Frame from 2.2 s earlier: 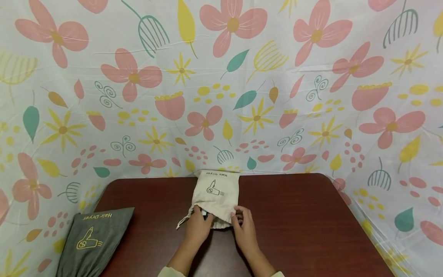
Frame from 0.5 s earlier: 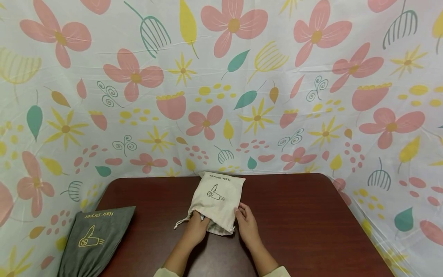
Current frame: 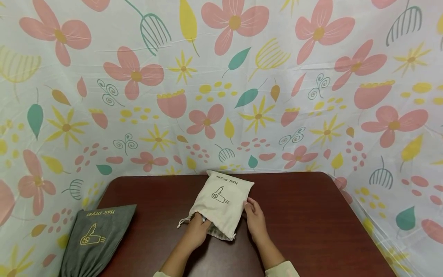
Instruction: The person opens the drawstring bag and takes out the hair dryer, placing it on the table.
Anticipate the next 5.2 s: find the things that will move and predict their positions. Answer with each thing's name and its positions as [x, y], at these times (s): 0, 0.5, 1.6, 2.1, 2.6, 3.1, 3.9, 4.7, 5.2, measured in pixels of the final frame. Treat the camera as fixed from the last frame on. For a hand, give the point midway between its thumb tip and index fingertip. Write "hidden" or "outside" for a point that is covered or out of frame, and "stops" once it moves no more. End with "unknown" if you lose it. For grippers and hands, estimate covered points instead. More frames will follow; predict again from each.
beige drawstring bag: [221, 203] [227, 207] [230, 210] [233, 210] stops
left hand: [216, 211] [218, 214] [221, 217] [220, 223] [218, 226] [216, 227] [217, 227] [216, 217] [220, 220]
right hand: [253, 199] [262, 195] [271, 193] [275, 192] [278, 193] [280, 192] [278, 190] stops

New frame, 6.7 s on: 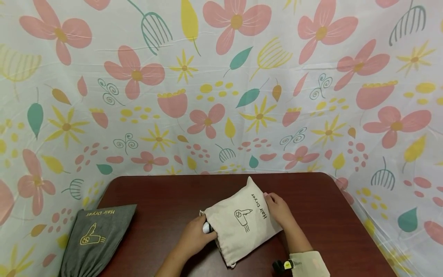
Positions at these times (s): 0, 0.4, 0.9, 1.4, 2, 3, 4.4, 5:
beige drawstring bag: [243, 221] [244, 221] [245, 220] [247, 218] [250, 217] [252, 218] [255, 220] [256, 221]
left hand: [222, 225] [222, 226] [221, 226] [220, 227] [217, 230] [213, 232] [212, 235] [212, 236]
right hand: [272, 196] [273, 197] [275, 195] [279, 196] [282, 196] [286, 197] stops

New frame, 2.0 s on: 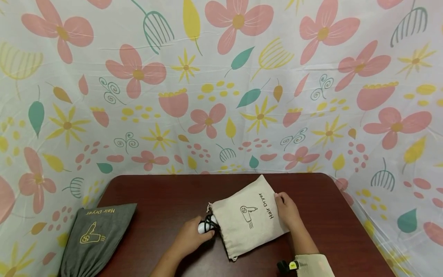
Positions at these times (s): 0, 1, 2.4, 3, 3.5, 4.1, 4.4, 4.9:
white hair dryer with black cord: [208, 225] [210, 222] [213, 224] [214, 225] [216, 226] stops
left hand: [217, 230] [213, 232] [212, 234] [212, 236] [212, 238] stops

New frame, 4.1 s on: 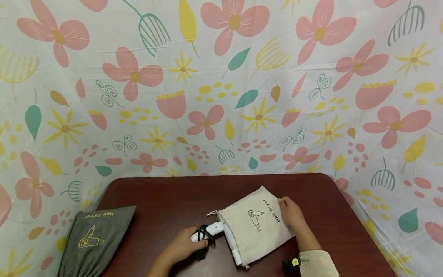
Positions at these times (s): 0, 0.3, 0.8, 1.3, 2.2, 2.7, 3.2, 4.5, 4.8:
beige drawstring bag: [257, 223] [257, 224] [257, 223] [256, 223] [255, 222] [253, 220] [251, 216] [246, 206] [246, 206]
white hair dryer with black cord: [216, 229] [216, 229] [217, 229] [217, 229] [217, 228] [217, 227] [215, 225] [216, 218] [217, 218]
right hand: [287, 202] [287, 202] [287, 202] [286, 200] [288, 206] [292, 213] [293, 215] [264, 230] [259, 235]

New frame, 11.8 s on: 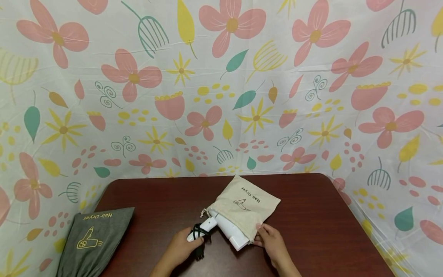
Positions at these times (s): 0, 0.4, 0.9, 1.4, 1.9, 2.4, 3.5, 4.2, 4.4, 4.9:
right hand: [262, 226] [261, 226] [262, 225] [262, 224] [263, 224] [268, 223] [271, 205] [272, 199] [267, 201] [262, 203]

